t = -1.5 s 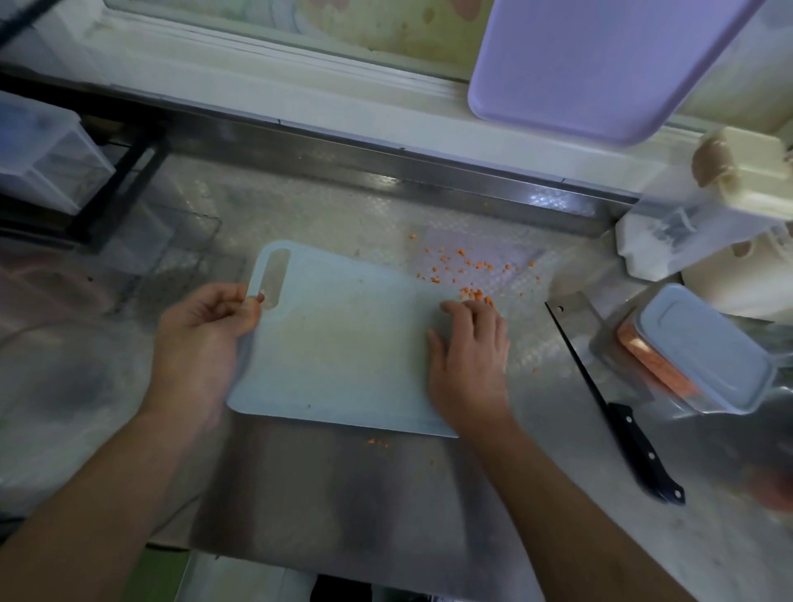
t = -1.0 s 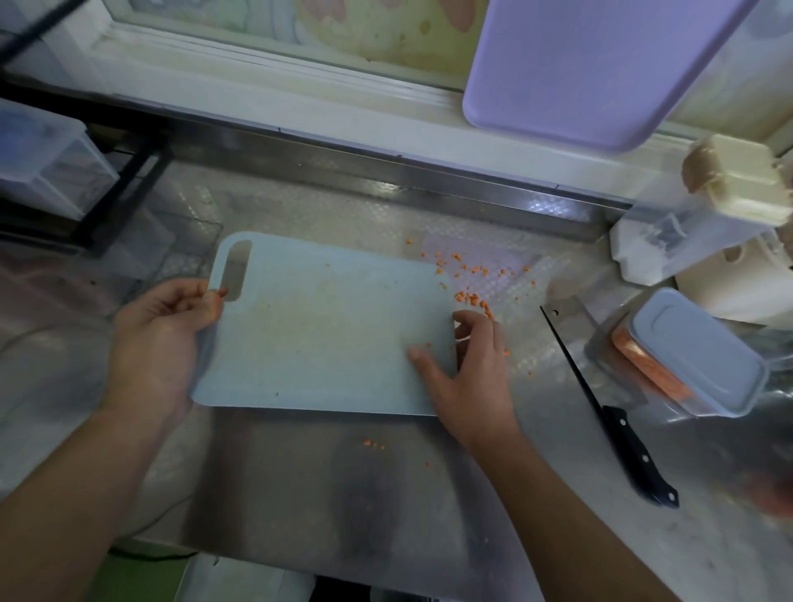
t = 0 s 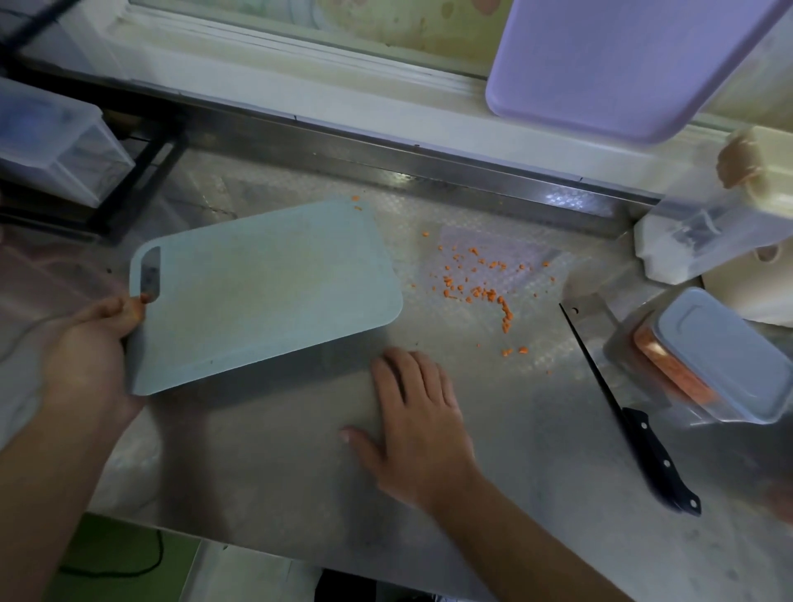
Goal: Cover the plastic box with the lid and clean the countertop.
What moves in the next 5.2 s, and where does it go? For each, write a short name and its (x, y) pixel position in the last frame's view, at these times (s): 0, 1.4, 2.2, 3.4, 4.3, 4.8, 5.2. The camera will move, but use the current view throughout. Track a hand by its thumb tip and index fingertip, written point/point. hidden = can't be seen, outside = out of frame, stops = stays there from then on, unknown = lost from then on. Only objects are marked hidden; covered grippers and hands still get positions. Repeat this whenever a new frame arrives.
light blue cutting board: (263, 293) (254, 321) (254, 321) (277, 324) (292, 318) (271, 320) (274, 307)
diced carrot scraps: (483, 289) (487, 286) (464, 278) (511, 294) (507, 310) (470, 305) (510, 305)
left hand: (135, 300)/(141, 301) (458, 246)/(441, 210) (438, 261)/(454, 255) (401, 299)/(394, 270) (386, 273)/(400, 268) (374, 276)/(384, 275) (362, 250)/(376, 255)
right hand: (353, 420)/(383, 367) (508, 251)/(540, 230) (477, 244)/(478, 220) (457, 301)/(438, 278) (413, 290)/(404, 296) (493, 290)/(493, 265) (451, 295)/(434, 270)

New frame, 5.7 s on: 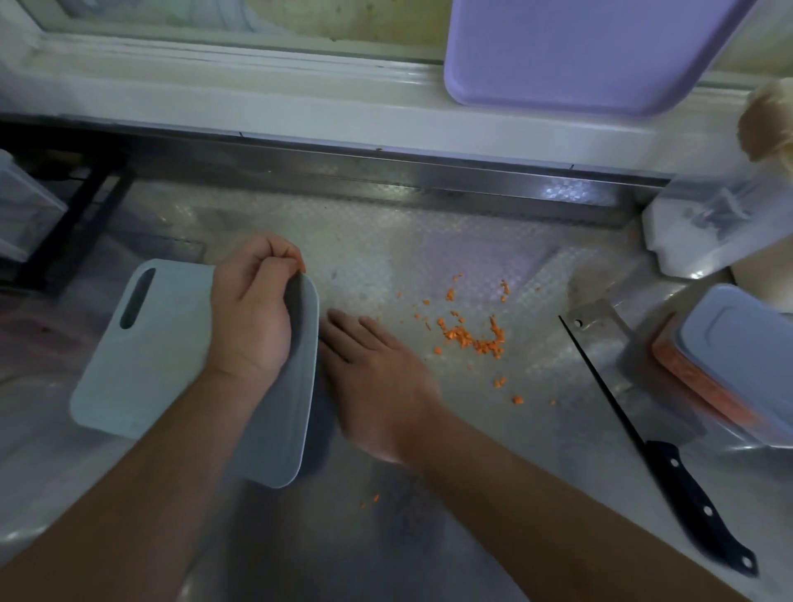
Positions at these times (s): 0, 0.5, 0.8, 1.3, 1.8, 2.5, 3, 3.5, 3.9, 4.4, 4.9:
diced carrot scraps: (471, 335) (471, 335) (471, 335) (431, 328) (443, 343) (465, 366) (466, 370) (465, 372) (471, 375) (477, 377) (450, 405)
left hand: (291, 264)/(303, 277) (303, 267)/(313, 280) (310, 270)/(320, 284) (341, 299)/(330, 305) (433, 331)/(430, 295) (441, 334)/(447, 329) (437, 314)/(442, 279) (442, 355)/(454, 352) (458, 396)/(456, 401) (448, 391)/(473, 376) (371, 369)/(380, 329)
right hand: (330, 387)/(311, 330) (356, 399)/(353, 340) (374, 382)/(368, 336) (439, 378)/(442, 323) (452, 371)/(444, 330) (478, 277)/(489, 241) (496, 300)/(511, 261) (483, 281)/(474, 254) (496, 354)/(477, 331) (513, 352)/(504, 315) (407, 383)/(398, 337)

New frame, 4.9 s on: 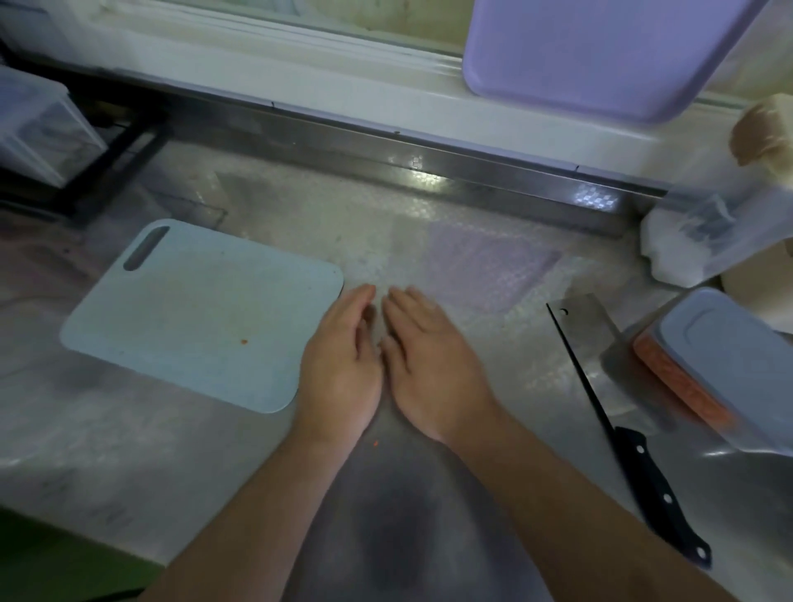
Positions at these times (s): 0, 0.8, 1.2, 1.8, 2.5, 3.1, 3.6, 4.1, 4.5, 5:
diced carrot scraps: (428, 363) (376, 400) hidden hidden outside outside outside outside outside outside
left hand: (358, 320)/(372, 285) (288, 388)/(311, 400) outside outside outside outside outside outside outside outside
right hand: (390, 337)/(389, 299) (376, 411)/(368, 364) (336, 517)/(315, 471) outside (308, 592)/(279, 590) outside/(260, 565) (365, 425)/(387, 365) outside/(290, 563) outside (240, 371)/(239, 335)

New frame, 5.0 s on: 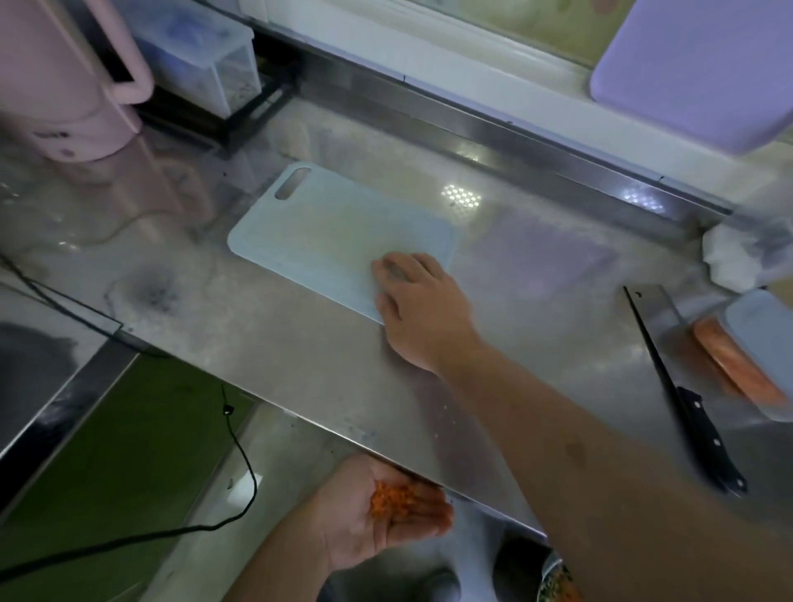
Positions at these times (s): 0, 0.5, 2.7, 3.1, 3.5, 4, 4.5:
diced carrot scraps: (392, 500) (391, 499) hidden hidden hidden (601, 366) (622, 320)
right hand: (386, 293)/(380, 266) (399, 423)/(390, 389) unknown

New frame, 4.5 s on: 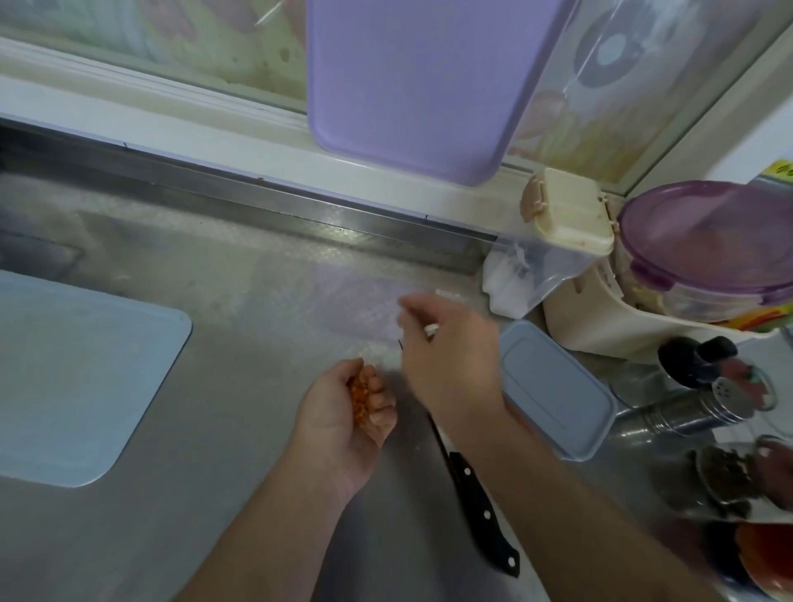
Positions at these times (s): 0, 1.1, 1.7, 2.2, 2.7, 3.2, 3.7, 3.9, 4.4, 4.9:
diced carrot scraps: (361, 398) (332, 356) hidden hidden hidden hidden hidden hidden hidden outside
left hand: (369, 365)/(373, 373) (351, 331)/(361, 328) (332, 473)/(366, 481) outside (407, 597)/outside (405, 574)/(403, 599) (424, 564)/outside outside outside outside
right hand: (408, 311)/(398, 302) (348, 295)/(349, 302) (311, 500)/(285, 492) outside outside outside outside outside outside outside

